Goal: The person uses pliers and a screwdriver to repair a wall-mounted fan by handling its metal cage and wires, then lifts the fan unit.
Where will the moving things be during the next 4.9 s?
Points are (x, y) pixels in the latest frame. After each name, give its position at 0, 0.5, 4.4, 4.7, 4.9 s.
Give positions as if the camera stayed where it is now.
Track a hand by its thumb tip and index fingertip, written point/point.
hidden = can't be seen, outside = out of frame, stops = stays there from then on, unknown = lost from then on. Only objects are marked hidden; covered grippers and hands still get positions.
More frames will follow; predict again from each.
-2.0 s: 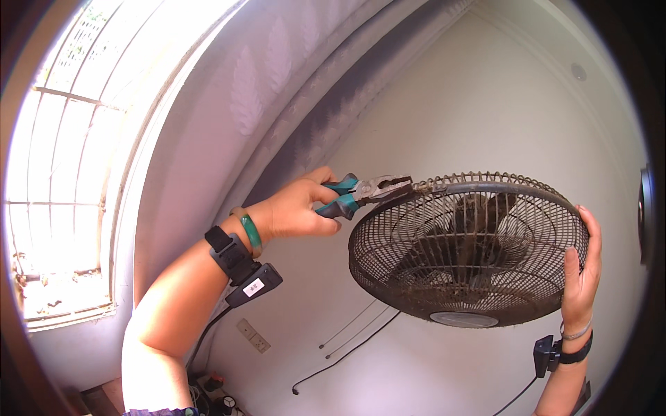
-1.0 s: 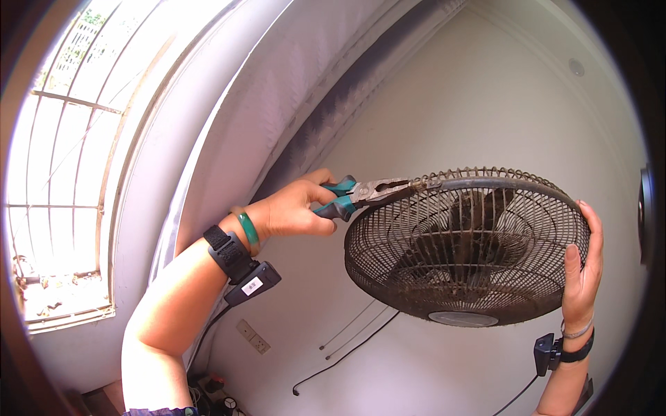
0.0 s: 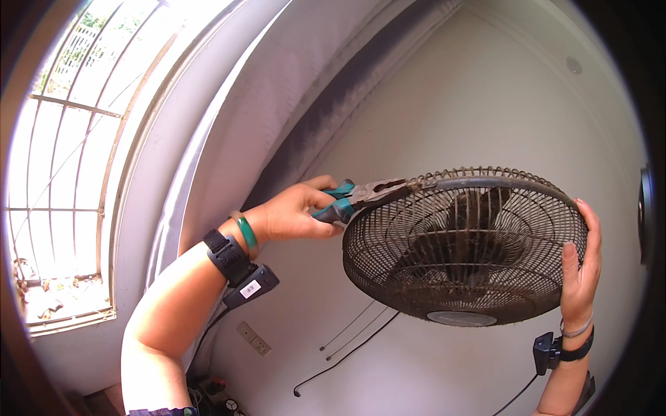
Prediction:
left hand: (340, 235)/(329, 225) (337, 223)/(334, 197) unknown

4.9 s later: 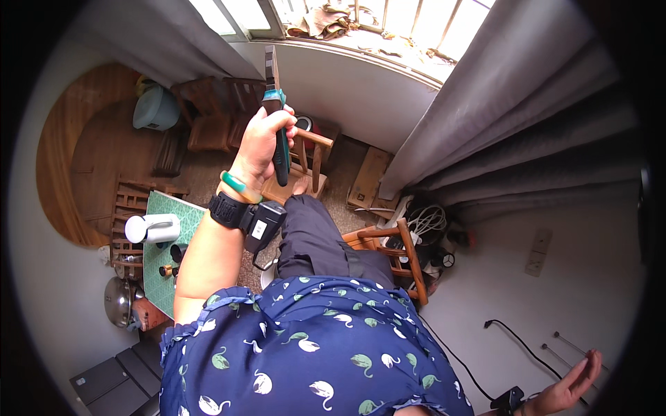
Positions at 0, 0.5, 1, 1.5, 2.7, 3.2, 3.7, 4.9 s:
teal-handled pliers: (274, 98) (266, 103) (235, 145) (230, 139) hidden hidden hidden hidden
left hand: (288, 119)/(287, 112) (275, 123)/(279, 121) (248, 153)/(251, 151) (241, 157)/(246, 152) unknown
right hand: (582, 359)/(591, 352) (563, 306)/(564, 300) (554, 270)/(555, 264) (550, 266)/(549, 260) unknown

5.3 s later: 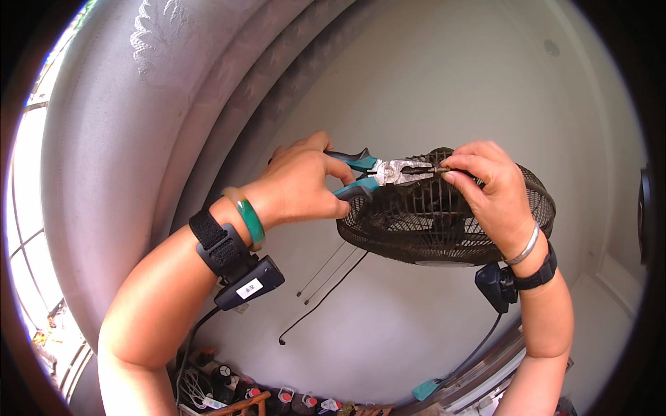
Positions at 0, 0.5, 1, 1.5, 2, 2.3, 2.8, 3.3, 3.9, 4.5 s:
left hand: (342, 205)/(344, 185) (344, 204)/(338, 182) (340, 189)/(347, 154) (335, 184)/(344, 153) (335, 187)/(342, 158) (341, 196)/(344, 166) (341, 192)/(347, 159) (344, 194)/(351, 160) (347, 196)/(353, 166) (345, 188)/(348, 163)

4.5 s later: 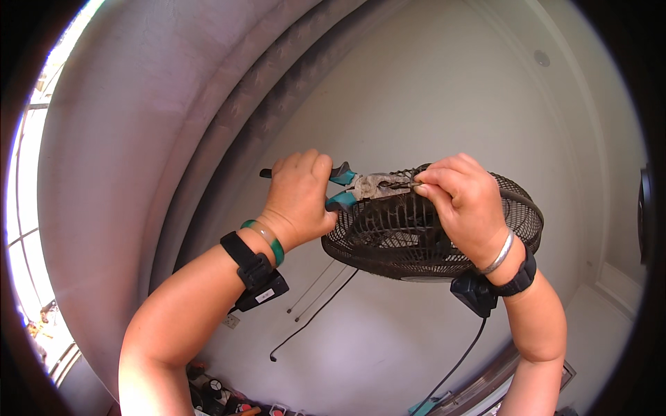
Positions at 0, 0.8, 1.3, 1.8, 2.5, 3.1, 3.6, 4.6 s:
left hand: (326, 198)/(327, 173) (318, 207)/(319, 177) (320, 222)/(325, 189) (324, 222)/(326, 186) (328, 219)/(328, 193) (324, 207)/(326, 184) (328, 213)/(329, 186) (327, 216)/(328, 193)

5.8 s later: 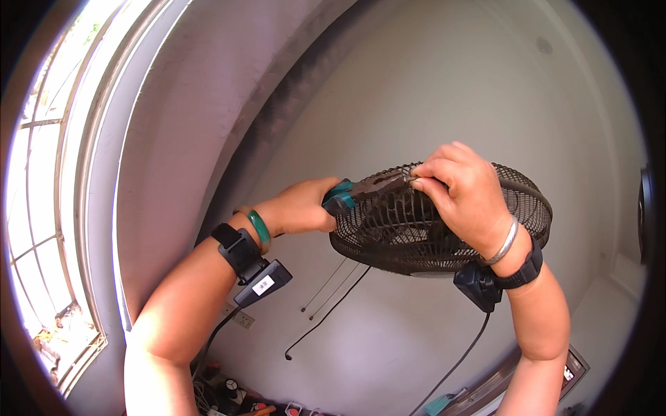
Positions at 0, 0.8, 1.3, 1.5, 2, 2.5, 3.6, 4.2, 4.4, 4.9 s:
teal-handled pliers: (350, 192) (352, 183) (349, 185) (342, 172) (323, 212) (333, 269) (356, 289) (355, 280) (358, 263) (324, 194)
left hand: (328, 223)/(337, 200) (329, 207)/(334, 185) (322, 195)/(322, 173) (318, 191)/(317, 168) (326, 244)/(318, 227) (349, 294)/(321, 283) (328, 300)/(322, 279) (347, 332)/(327, 296) (346, 321)/(333, 270) (298, 246)/(307, 210)
right hand: (421, 180)/(426, 177) (422, 179)/(426, 177) (421, 176)/(425, 174) (415, 169)/(419, 167) (420, 172)/(424, 171) (403, 257)/(408, 235) (355, 304)/(345, 304) (356, 288)/(341, 292) (360, 269)/(343, 279) (433, 187)/(432, 173)

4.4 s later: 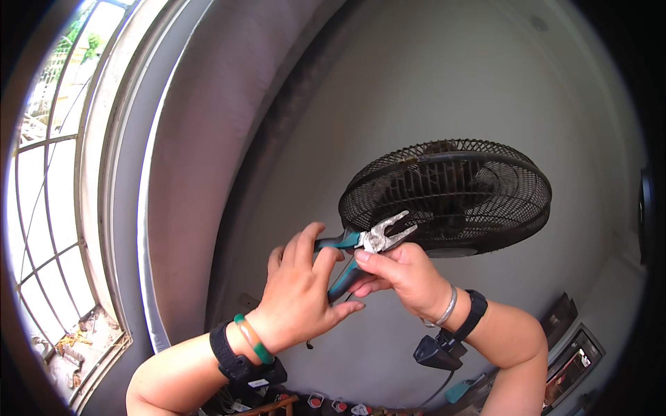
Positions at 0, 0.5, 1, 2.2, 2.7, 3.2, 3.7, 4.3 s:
teal-handled pliers: (361, 245) (328, 186) (353, 177) (360, 169) (360, 170) (358, 169) (355, 173) (353, 173)
left hand: (354, 299)/(340, 253) (308, 234)/(314, 202) (321, 217)/(334, 192) (329, 192)/(332, 173) (326, 191)/(331, 163) (321, 187)/(327, 158) (316, 192)/(323, 165) (315, 187)/(316, 164)
right hand: (362, 251)/(349, 261) (421, 175)/(420, 162) (415, 160)/(417, 153) stops

